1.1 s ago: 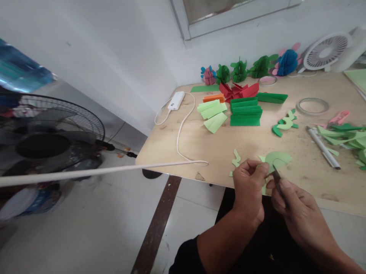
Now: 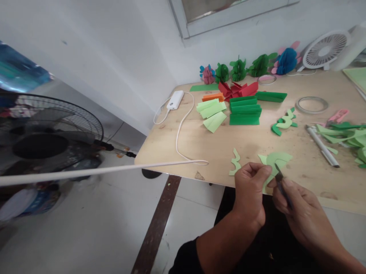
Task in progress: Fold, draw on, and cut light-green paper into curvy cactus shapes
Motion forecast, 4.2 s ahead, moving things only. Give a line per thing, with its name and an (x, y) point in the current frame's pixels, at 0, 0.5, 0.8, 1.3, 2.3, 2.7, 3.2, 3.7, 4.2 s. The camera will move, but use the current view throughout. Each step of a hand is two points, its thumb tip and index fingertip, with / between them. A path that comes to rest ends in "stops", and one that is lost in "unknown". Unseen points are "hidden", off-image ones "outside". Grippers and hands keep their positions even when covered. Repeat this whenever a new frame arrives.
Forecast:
light-green paper cactus cutout: (274, 163) (273, 164) (274, 164) (274, 164) (273, 168) (273, 168) (273, 169) stops

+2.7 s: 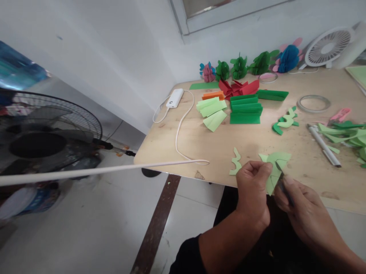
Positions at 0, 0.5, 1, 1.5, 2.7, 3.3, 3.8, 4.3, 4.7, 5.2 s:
light-green paper cactus cutout: (275, 168) (275, 169) (275, 171) (277, 172) (277, 173) (278, 172) (277, 173) (278, 175) (280, 176) (282, 176)
thread snips with blue handles: (283, 180) (283, 181) (284, 184) (284, 184) (284, 185) (285, 186) (285, 189) (288, 194) (290, 198) hidden
right hand: (283, 175)/(289, 207) (283, 176)/(289, 208) (283, 177)/(290, 209) (284, 177)/(289, 208) (284, 177)/(290, 208) (284, 175)/(292, 207) (284, 178)/(292, 209) (282, 178)/(284, 202) (283, 178)/(288, 206) (281, 178)/(290, 207)

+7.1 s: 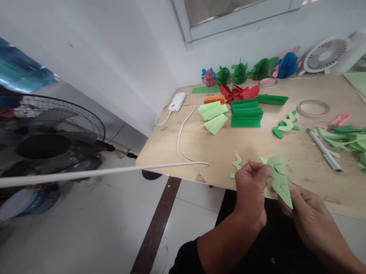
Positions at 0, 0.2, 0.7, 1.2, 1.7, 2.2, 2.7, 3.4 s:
light-green paper cactus cutout: (279, 178) (282, 180) (283, 180) (283, 179) (277, 179) (280, 181) (279, 179) (269, 169)
thread snips with blue handles: hidden hidden hidden hidden (291, 187) (301, 169) (303, 168) (315, 167)
left hand: (274, 165)/(266, 171) (275, 167)/(267, 174) (276, 166)/(268, 175) (275, 168)/(267, 175) (269, 166)/(261, 171) (280, 167)/(269, 175) (281, 162)/(270, 173) (271, 155)/(264, 166)
right hand: (280, 182)/(287, 207) (280, 182)/(289, 209) (277, 187)/(290, 211) (278, 184)/(291, 211) (292, 182)/(294, 205) (278, 173)/(281, 174) (279, 170)/(283, 176) (289, 167)/(296, 177)

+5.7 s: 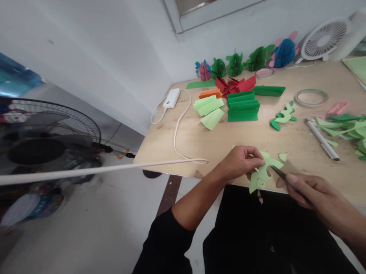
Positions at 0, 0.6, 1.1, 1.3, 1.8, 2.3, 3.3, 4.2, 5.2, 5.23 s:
right hand: (284, 175)/(296, 198) (284, 176)/(299, 199) (283, 176)/(283, 195) (282, 177)/(291, 199) (283, 178)/(292, 200) (282, 179)/(291, 201) (283, 178)/(283, 197) (281, 177)/(297, 201) stops

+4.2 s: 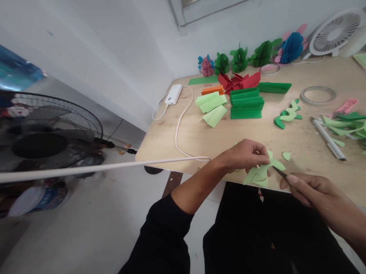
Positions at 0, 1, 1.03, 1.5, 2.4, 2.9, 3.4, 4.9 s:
light-green paper cactus cutout: (264, 169) (263, 169) (263, 169) (263, 169) (271, 174) (273, 171) (279, 168) (285, 165)
thread snips with blue handles: (285, 177) (285, 178) (285, 178) (285, 178) (298, 167) (318, 162) (313, 162) (319, 164)
left hand: (270, 164)/(267, 164) (269, 164)/(266, 165) (269, 164)/(266, 165) (269, 163)/(266, 164) (277, 165)/(271, 167) (277, 164)/(269, 166) (309, 173)/(283, 173) (311, 170)/(291, 171)
right hand: (284, 176)/(300, 201) (285, 178)/(298, 200) (285, 178)/(298, 199) (286, 179)/(288, 198) (281, 167)/(280, 167) (297, 160)/(293, 162) (287, 162)/(304, 178) (294, 161)/(296, 173)

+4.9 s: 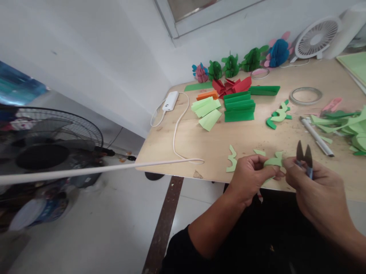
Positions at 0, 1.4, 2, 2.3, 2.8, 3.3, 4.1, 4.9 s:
light-green paper cactus cutout: (274, 164) (279, 155) (271, 149) (276, 152) (280, 155) (282, 155) (281, 156) (284, 160)
thread snips with blue handles: (305, 161) (297, 165) (294, 175) (287, 180) (284, 178) (284, 178) (284, 179) hidden
left hand: (294, 166)/(279, 168) (274, 165)/(268, 168) (268, 159)/(259, 163) (274, 162)/(261, 165) (277, 164)/(265, 166) stops
right hand: (282, 159)/(286, 170) (280, 165)/(279, 168) (294, 173)/(288, 187) (287, 176)/(296, 203) (283, 174)/(295, 203) stops

